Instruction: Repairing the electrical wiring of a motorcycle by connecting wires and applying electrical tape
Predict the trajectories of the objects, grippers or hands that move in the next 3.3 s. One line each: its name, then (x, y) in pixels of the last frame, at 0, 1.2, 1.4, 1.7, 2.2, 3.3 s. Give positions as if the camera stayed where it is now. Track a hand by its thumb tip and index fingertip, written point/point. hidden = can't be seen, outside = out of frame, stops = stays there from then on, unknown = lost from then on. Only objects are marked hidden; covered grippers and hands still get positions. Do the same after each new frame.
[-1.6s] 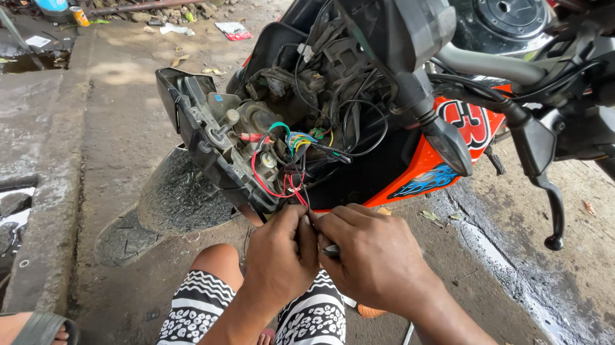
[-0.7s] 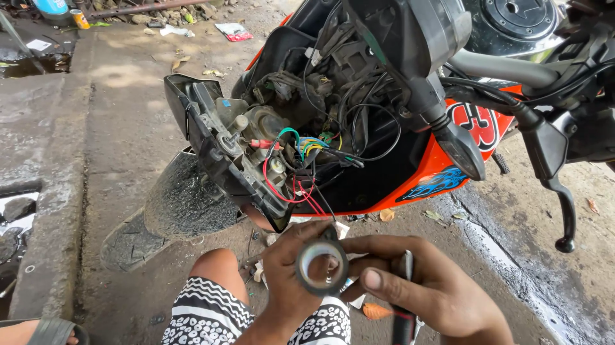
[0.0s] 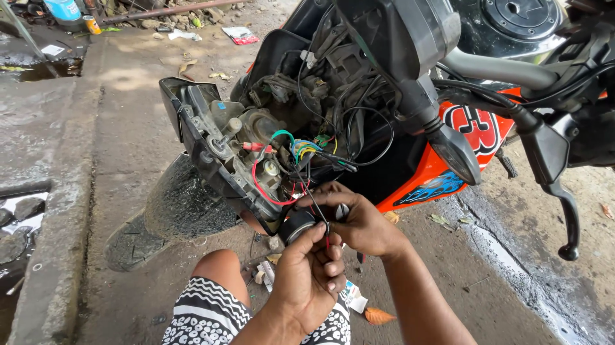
black electrical tape roll: (298, 228) (346, 244) (361, 248) (361, 247) (356, 235) (342, 235)
red and black handled cutters: (343, 215) (376, 247) (382, 252) (388, 255) (352, 255) (358, 239)
left hand: (322, 225)/(335, 239) (321, 227)/(333, 221) (320, 226)/(329, 232) (318, 229)/(321, 240) (323, 229)/(324, 241) (323, 223)/(328, 228)
right hand: (320, 226)/(299, 205) (340, 251)/(359, 243) (346, 256)/(340, 235) (349, 259)/(346, 230) (349, 240)/(340, 236) (331, 230)/(348, 246)

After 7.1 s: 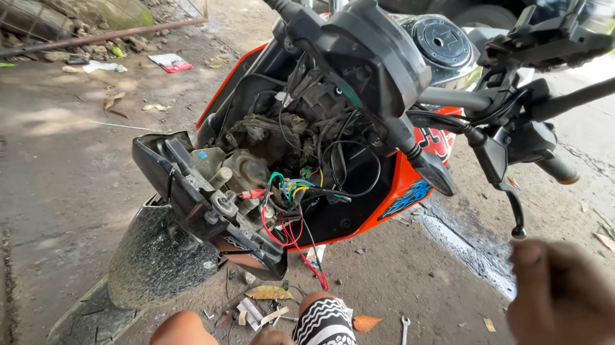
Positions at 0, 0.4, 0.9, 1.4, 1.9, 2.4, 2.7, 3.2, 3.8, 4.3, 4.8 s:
black electrical tape roll: hidden outside (250, 295) (248, 289) stops
red and black handled cutters: hidden outside (282, 278) (282, 272) (286, 271) (287, 275) stops
motorcycle handlebar with instrument cluster: (445, 98) (439, 93) (431, 96) (423, 94) (425, 94) (429, 95) (426, 94) (429, 96) (426, 96) (427, 95) (434, 97)
left hand: (289, 337)/outside (314, 339)/(299, 319) (279, 267)/(256, 257) (264, 274)/(260, 252) (266, 274)/(263, 252) (267, 282)/(264, 255) (270, 279)/(264, 254) (269, 279)/(264, 256) (263, 279)/(261, 254) (268, 277)/(262, 253) (262, 277)/(259, 253)
right hand: (528, 236)/(521, 239) (546, 86)/(542, 111) (546, 80)/(542, 101) (536, 77)/(538, 108) (537, 76)/(545, 110) (544, 81)/(553, 105) (538, 78)/(548, 118) (542, 81)/(551, 104) (540, 81)/(544, 103) (540, 81)/(548, 102) (378, 47)/(362, 50)

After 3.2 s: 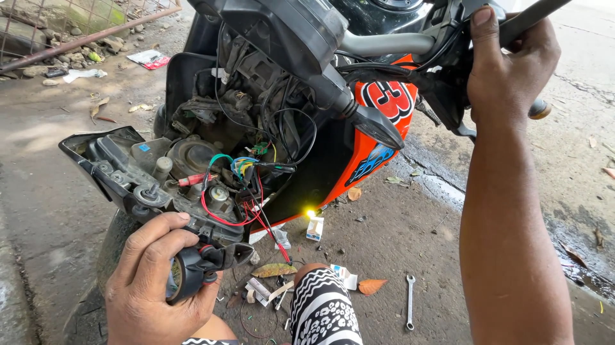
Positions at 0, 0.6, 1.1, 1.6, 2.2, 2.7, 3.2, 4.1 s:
left hand: (207, 260)/(193, 238) (204, 260)/(191, 236) (207, 258)/(192, 235) (200, 258)/(188, 235) (200, 249)/(190, 235) (205, 253)/(192, 235) (215, 258)/(194, 236) (208, 247)/(191, 234)
right hand: (483, 5)/(497, 30) (482, 5)/(492, 31) (482, 6)/(494, 29) outside/(277, 3) (289, 12)/(279, 10) (339, 19)/(311, 21) (352, 19)/(321, 33) (341, 23)/(326, 26)

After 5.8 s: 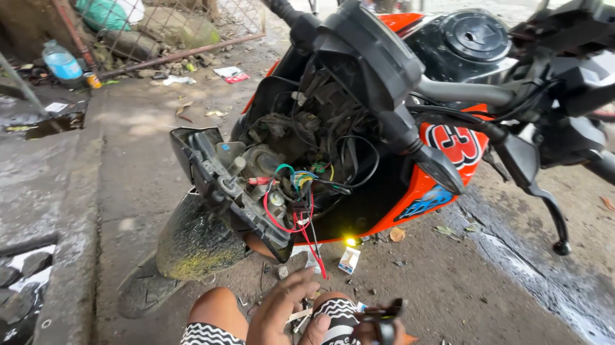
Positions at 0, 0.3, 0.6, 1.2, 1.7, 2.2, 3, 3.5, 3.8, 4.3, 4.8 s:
multicolored wire harness: (303, 198) (303, 198) (303, 198) (303, 198) (301, 190) (307, 171) (305, 181) (299, 143) (293, 131) (280, 266) (336, 290)
left hand: (324, 315)/(318, 285) (331, 321)/(328, 278) (343, 332)/(337, 289) (316, 305)/(333, 276) (266, 148)/(293, 148) (311, 136)/(306, 139) (299, 167)/(288, 161) (294, 124)/(284, 130) (273, 109)/(289, 108) (255, 299)/(265, 269) (291, 314)/(290, 319)

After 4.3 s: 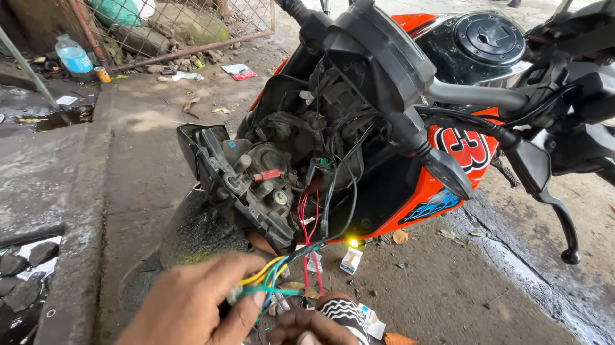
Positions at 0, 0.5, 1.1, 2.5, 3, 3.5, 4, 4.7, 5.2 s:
black electrical tape roll: hidden hidden hidden hidden hidden hidden (337, 328) (347, 286) (363, 302)
multicolored wire harness: (283, 264) (337, 289) (321, 279) (318, 289) (318, 287) (327, 288) (312, 282) (330, 270) (330, 267)
left hand: (258, 295)/(268, 265) (293, 311)/(291, 316) (322, 316)/(335, 288) (336, 327)/(330, 289) (334, 324)/(331, 293) (327, 316)/(340, 311) (321, 320)/(316, 282) (330, 296)/(319, 305) (320, 287)/(317, 308)
right hand: (303, 332)/(303, 314) (335, 337)/(312, 310) (300, 339)/(314, 306) unknown

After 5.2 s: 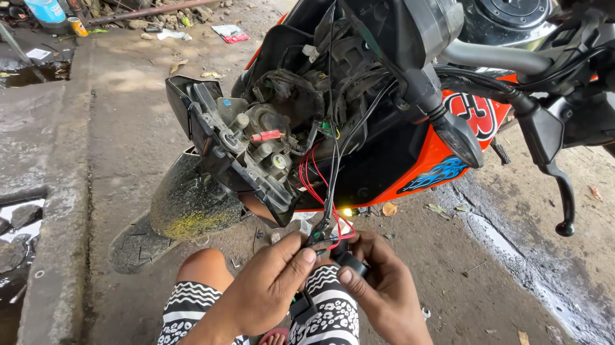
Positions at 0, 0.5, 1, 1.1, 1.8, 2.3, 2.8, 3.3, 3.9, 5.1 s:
black electrical tape roll: (352, 267) (353, 271) (337, 257) (327, 263) (336, 243) (339, 250) (354, 289) (323, 202) (321, 218) (315, 202)
multicolored wire harness: (320, 233) (318, 236) (316, 233) (318, 232) (321, 229) (319, 231) (344, 239) (329, 222) (306, 217) (314, 169)
left hand: (309, 252)/(305, 272) (330, 256)/(326, 262) (323, 259)/(322, 231) (317, 251)/(320, 233) (308, 252)/(315, 241) (305, 251)/(307, 246) (313, 266)/(333, 249) (314, 234)/(302, 249) (304, 226)/(304, 206) (302, 169)/(304, 163)
right hand: (341, 270)/(355, 272) (323, 290)/(357, 289) (346, 264)/(342, 267) (333, 260)/(325, 262) (318, 228)/(314, 241) (318, 241)/(310, 242) (364, 261)/(335, 257) (339, 274)/(328, 257) (305, 227)/(312, 217) (310, 227)/(325, 195)

